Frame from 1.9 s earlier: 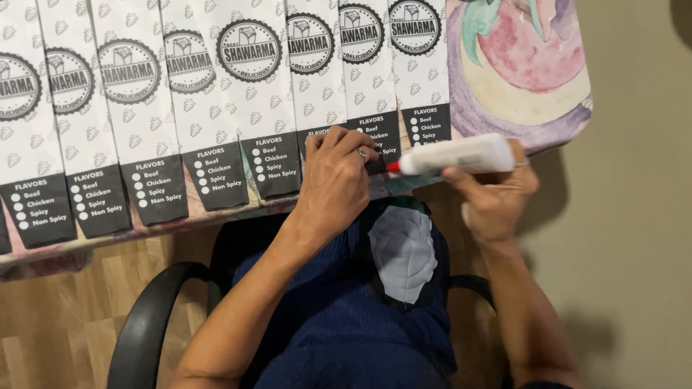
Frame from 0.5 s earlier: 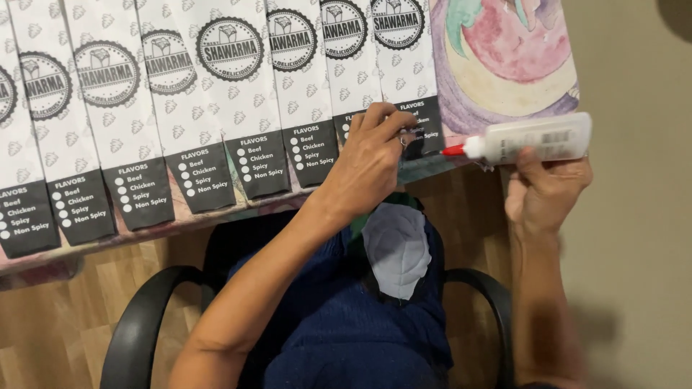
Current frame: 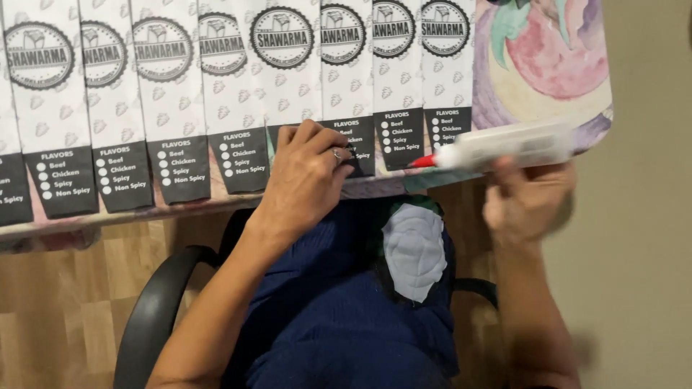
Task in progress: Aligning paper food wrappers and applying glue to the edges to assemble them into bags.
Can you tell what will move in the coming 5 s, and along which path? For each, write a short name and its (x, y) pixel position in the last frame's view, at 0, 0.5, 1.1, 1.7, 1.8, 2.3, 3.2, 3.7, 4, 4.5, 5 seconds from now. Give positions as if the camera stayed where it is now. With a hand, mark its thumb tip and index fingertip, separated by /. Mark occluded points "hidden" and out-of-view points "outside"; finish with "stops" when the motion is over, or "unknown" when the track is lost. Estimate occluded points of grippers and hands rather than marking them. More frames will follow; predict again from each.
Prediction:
white glue bottle with red tip: (500, 147) (396, 163) (425, 167) (463, 164) (438, 164) (334, 167) (374, 169) (323, 164) (277, 171) (325, 166) (309, 171)
left hand: (349, 166)/(344, 154) (348, 191)/(347, 161) (342, 166)/(347, 160) (311, 152)/(325, 152) (296, 159)/(300, 159) (288, 201)/(285, 171) (271, 173)/(287, 172) (234, 195)/(228, 184) (234, 212)/(226, 184) (238, 195)/(227, 182) (211, 185)/(229, 186)
right hand: (499, 156)/(519, 140) (389, 179)/(417, 158) (410, 177)/(441, 161) (446, 171)/(479, 158) (424, 174)/(460, 156) (326, 182)/(351, 160) (362, 180)/(392, 160) (315, 178)/(342, 155) (272, 186)/(289, 160) (314, 180)/(338, 157) (302, 184)/(321, 161)

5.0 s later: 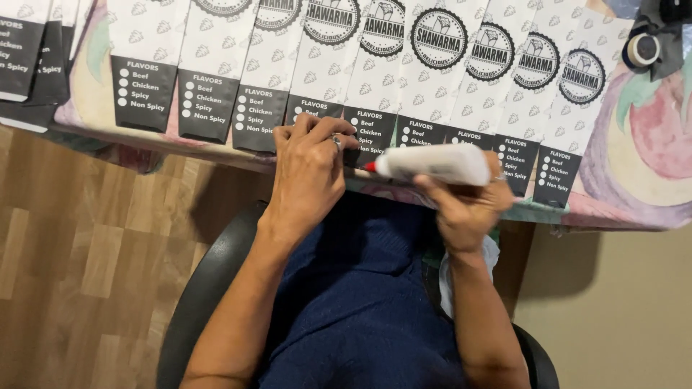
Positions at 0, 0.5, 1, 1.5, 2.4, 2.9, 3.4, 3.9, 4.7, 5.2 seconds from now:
white glue bottle with red tip: (432, 164) (403, 150) (333, 140) (368, 146) (321, 133) (295, 125) (283, 130) (332, 128) (232, 112) (200, 110)
left hand: (338, 148)/(355, 154) (297, 153)/(295, 144) (290, 170)/(294, 146) (299, 149)/(297, 143) (247, 152)/(242, 134) (246, 158)/(241, 134) (235, 138)/(242, 133) (200, 113)/(203, 104) (190, 136)/(180, 118) (169, 125)/(180, 114)
right hand: (418, 174)/(450, 158) (392, 163)/(426, 147) (330, 155)/(357, 132) (360, 161)/(392, 139) (321, 148)/(347, 128) (299, 143)/(321, 117) (286, 145)/(311, 121) (328, 142)/(367, 126) (238, 127)/(268, 104) (212, 130)/(241, 104)

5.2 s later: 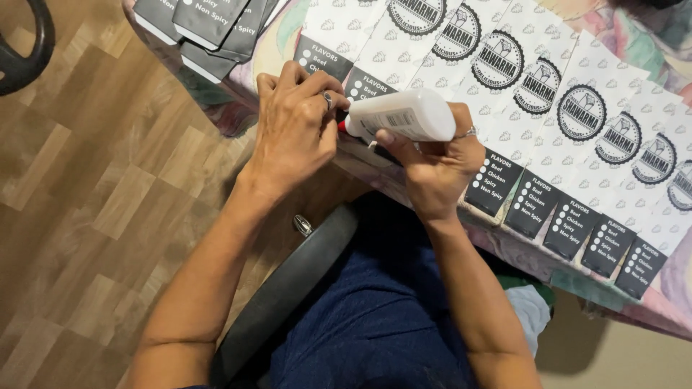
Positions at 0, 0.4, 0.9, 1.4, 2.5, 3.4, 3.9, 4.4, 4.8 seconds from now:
white glue bottle with red tip: (399, 117) (457, 132) (366, 84) (385, 84) (547, 107) outside outside stops
left hand: (328, 112)/(342, 106) (311, 95)/(323, 86) (293, 108)/(302, 80) (298, 97)/(304, 80) (280, 78)/(307, 76) (649, 273)/(664, 272) (640, 277)/(644, 273) (629, 269)/(618, 271) (613, 267)/(623, 269)
right hand: (382, 133)/(423, 120) (437, 145)/(480, 136) (348, 101)/(382, 82) (367, 101)/(398, 80) (557, 121)/(567, 105) outside (650, 286)/(664, 284) (662, 282)/(665, 288) (661, 275)/(685, 278)

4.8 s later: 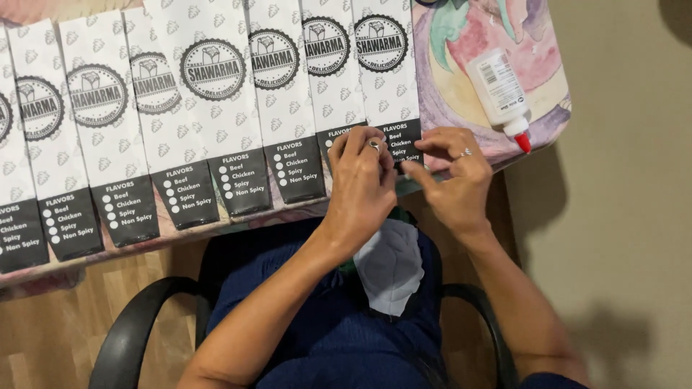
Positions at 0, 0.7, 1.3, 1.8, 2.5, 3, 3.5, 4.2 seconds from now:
left hand: (390, 170)/(385, 172) (387, 185)/(390, 173) (345, 189)/(342, 184) (348, 178)/(337, 189) (334, 185)/(338, 190) (292, 204)/(288, 199) (293, 197)/(289, 202) (290, 190)/(287, 187)
right hand: (405, 157)/(421, 146) (422, 154)/(419, 146) (366, 185)/(364, 180) (369, 174)/(376, 180) (367, 170)/(364, 162) (315, 201)/(313, 191) (318, 193)/(323, 194) (313, 182)/(311, 173)

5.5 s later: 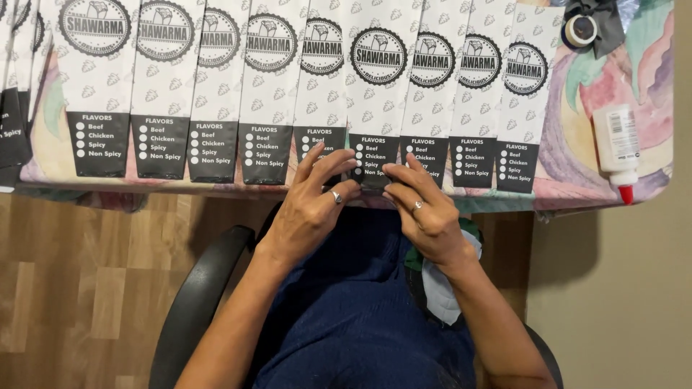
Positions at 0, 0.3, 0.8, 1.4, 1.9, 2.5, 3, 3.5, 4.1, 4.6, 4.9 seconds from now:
left hand: (360, 185)/(354, 185) (364, 178)/(352, 183) (351, 177)/(349, 169) (336, 173)/(340, 168) (316, 182)/(311, 175) (318, 173)/(309, 173) (313, 170)/(306, 163) (302, 165)/(301, 148) (256, 184)/(252, 173) (260, 169)/(253, 173) (264, 169)/(248, 163)
right hand: (384, 187)/(386, 186) (385, 177)/(393, 186) (381, 180)/(385, 164) (384, 177)/(382, 159) (332, 187)/(334, 178) (336, 174)/(342, 179) (322, 171)/(331, 160) (328, 174)/(326, 157) (283, 191)/(283, 178) (282, 172)/(290, 177) (279, 172)/(284, 163)

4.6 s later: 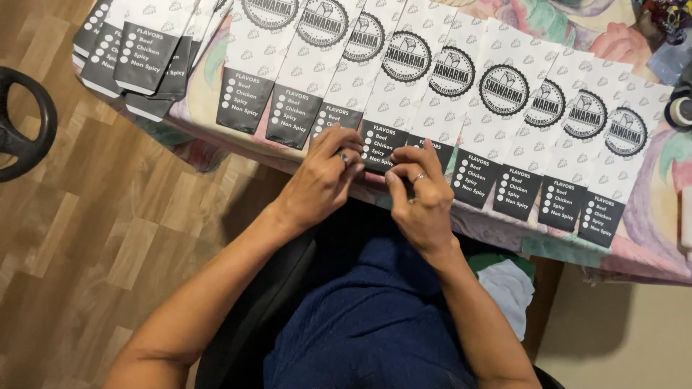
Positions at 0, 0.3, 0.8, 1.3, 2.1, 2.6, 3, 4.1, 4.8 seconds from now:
left hand: (366, 160)/(358, 162) (364, 161)/(357, 152) (376, 163)/(360, 154) (338, 153)/(344, 145) (318, 152)/(316, 151) (323, 147)/(314, 130) (314, 139)/(319, 130) (277, 136)/(276, 135) (270, 124)/(266, 107)
right hand: (387, 168)/(393, 174) (380, 167)/(391, 160) (385, 170)/(387, 157) (391, 170)/(391, 147) (338, 162)/(344, 160) (340, 151)/(344, 140) (345, 154)/(343, 136) (300, 144)/(307, 147) (305, 142)/(305, 128)

